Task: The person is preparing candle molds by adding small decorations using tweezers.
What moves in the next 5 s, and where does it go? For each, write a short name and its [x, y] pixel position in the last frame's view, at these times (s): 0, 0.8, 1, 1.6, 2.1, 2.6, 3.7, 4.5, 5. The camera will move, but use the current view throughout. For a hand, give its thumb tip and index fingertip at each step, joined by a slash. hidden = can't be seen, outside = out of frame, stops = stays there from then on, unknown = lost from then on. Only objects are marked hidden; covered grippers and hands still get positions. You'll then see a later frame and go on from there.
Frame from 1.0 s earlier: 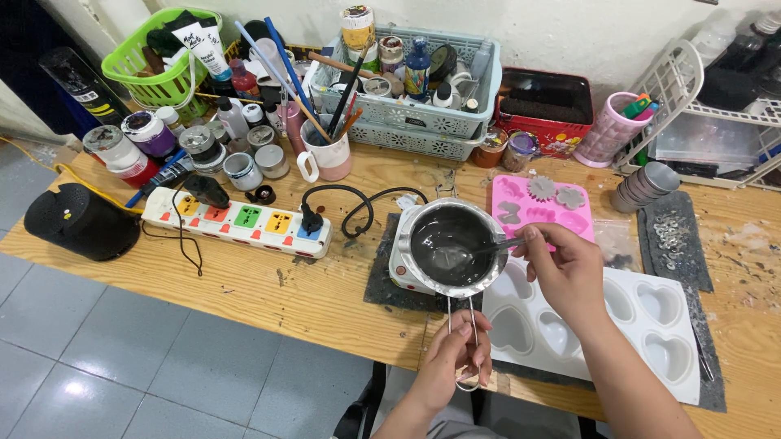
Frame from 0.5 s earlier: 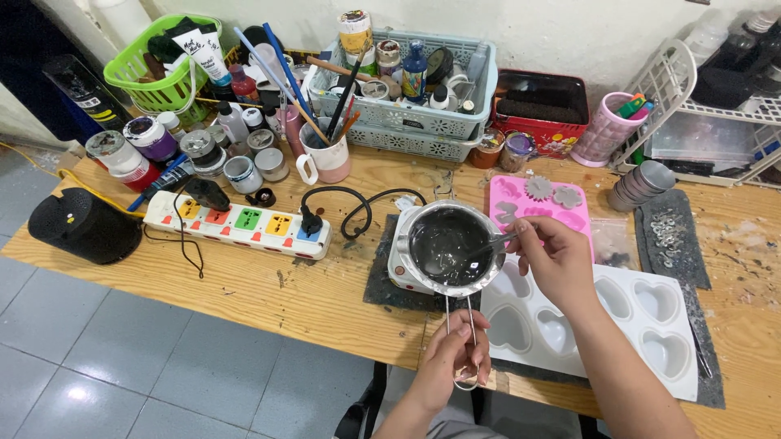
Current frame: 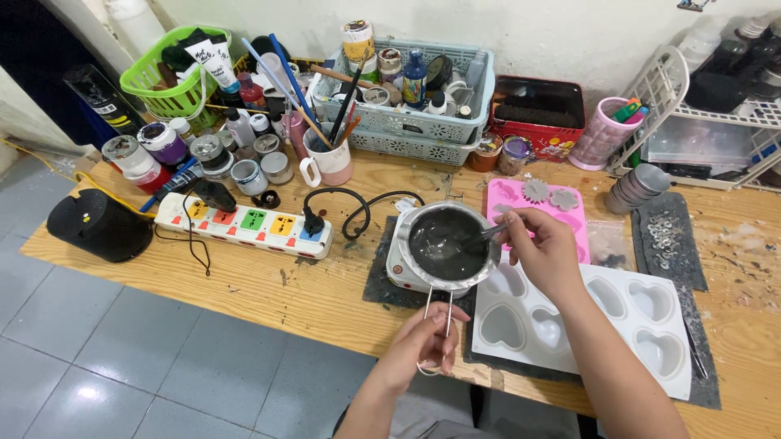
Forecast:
metal spoon: [486, 235] [476, 237] [482, 235] [486, 245] [484, 231] [483, 256] [484, 235] [476, 243] [482, 275]
left hand: [439, 313]/[461, 319] [372, 300]/[383, 285] [367, 295]/[376, 283] [369, 292]/[373, 283] [369, 296]/[372, 291] [366, 299]/[361, 297] stops
right hand: [511, 218]/[500, 219] [513, 215]/[503, 218] [522, 218]/[513, 215] [497, 239]/[488, 238] [532, 219]/[521, 215] [492, 254]/[485, 254] [519, 250]/[514, 240] [525, 228]/[512, 230] [494, 280]/[489, 276]

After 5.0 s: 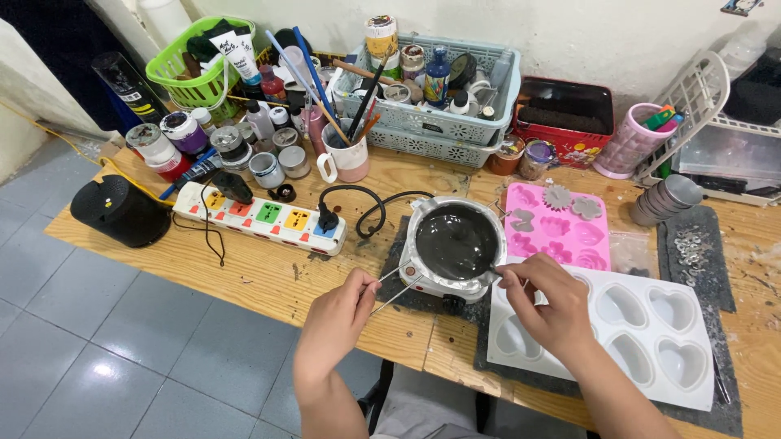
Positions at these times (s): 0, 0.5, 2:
metal spoon: [494, 270] [472, 260] [479, 293]
right hand: [506, 275]/[501, 270] [523, 261]/[513, 262] [503, 335]/[504, 334]

